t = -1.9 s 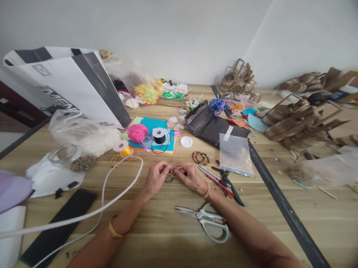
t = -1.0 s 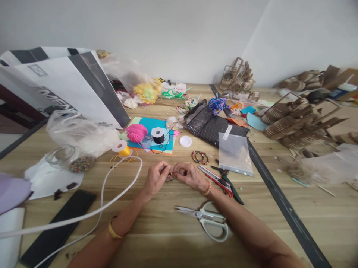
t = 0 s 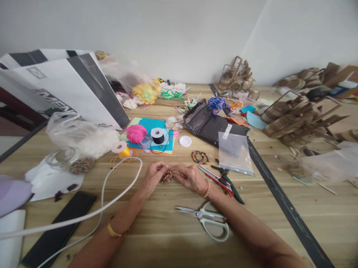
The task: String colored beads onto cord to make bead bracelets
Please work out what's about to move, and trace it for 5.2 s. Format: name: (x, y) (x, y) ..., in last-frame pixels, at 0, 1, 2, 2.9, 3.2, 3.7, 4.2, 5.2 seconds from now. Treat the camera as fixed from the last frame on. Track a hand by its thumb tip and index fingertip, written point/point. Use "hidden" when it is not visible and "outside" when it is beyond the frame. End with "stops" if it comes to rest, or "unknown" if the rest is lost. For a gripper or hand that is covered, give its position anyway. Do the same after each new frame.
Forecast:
multicolored bead bracelet on yellow cord: (167, 177) (169, 179) (169, 174) (171, 174) (172, 173) stops
left hand: (172, 166)/(169, 171) (177, 172)/(174, 178) (174, 171)/(172, 175) (176, 172)/(175, 175) (173, 173)/(175, 177) (171, 173)/(175, 176) (172, 174)/(175, 179) (175, 171)/(177, 176)
right hand: (174, 176)/(167, 172) (175, 174)/(171, 173) (173, 175)/(173, 174) (174, 171)/(172, 173) (174, 171)/(174, 173) (175, 171)/(174, 173) (175, 171)/(174, 174) (175, 171)/(177, 175)

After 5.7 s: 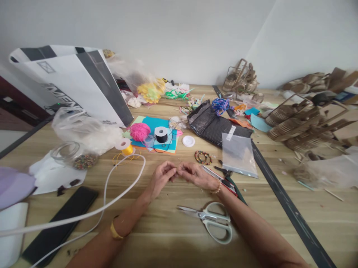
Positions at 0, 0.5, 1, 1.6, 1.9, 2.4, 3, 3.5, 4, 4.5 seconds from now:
left hand: (178, 170)/(177, 171) (180, 174)/(179, 175) (176, 167)/(174, 171) (173, 165)/(172, 167) (173, 167)/(173, 170) (176, 168)/(175, 170) (176, 167)/(174, 170) (178, 170)/(174, 170) (182, 175)/(180, 177) (179, 170)/(175, 171)
right hand: (178, 172)/(179, 177) (179, 170)/(181, 174) (177, 168)/(178, 172) (179, 168)/(181, 172) (179, 166)/(182, 169) (179, 168)/(180, 172) (179, 169)/(179, 172) (179, 168)/(182, 171) (179, 169)/(181, 172) (182, 163)/(180, 157)

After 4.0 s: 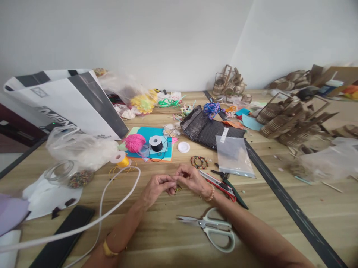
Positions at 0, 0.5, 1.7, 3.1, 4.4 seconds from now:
left hand: (177, 183)/(176, 186) (173, 179)/(171, 180) (174, 179)/(171, 178) (174, 180)/(169, 182) (173, 179)/(174, 177)
right hand: (174, 177)/(177, 180) (177, 171)/(175, 165) (173, 180)/(172, 179) stops

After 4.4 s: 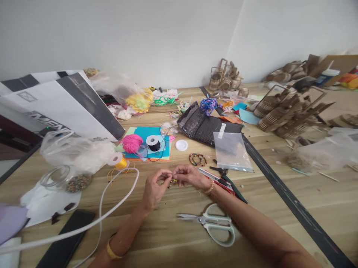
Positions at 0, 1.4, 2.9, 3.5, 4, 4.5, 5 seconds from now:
left hand: (172, 178)/(172, 176) (170, 177)/(172, 171) (168, 172)/(167, 178) (166, 170)/(165, 173) (169, 171)/(168, 176) stops
right hand: (172, 177)/(173, 179) (172, 175)/(171, 178) (176, 170)/(179, 173) (173, 177)/(175, 178) stops

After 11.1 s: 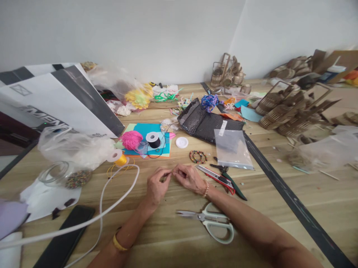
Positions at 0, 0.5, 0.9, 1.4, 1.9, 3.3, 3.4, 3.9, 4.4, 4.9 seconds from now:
right hand: (175, 174)/(175, 177) (175, 174)/(175, 177) (175, 174)/(175, 177) (175, 173)/(176, 177) (174, 172)/(176, 177) (175, 173)/(175, 176) (174, 173)/(174, 176) (174, 172)/(173, 170) (172, 175)/(174, 173) (174, 175)/(173, 177)

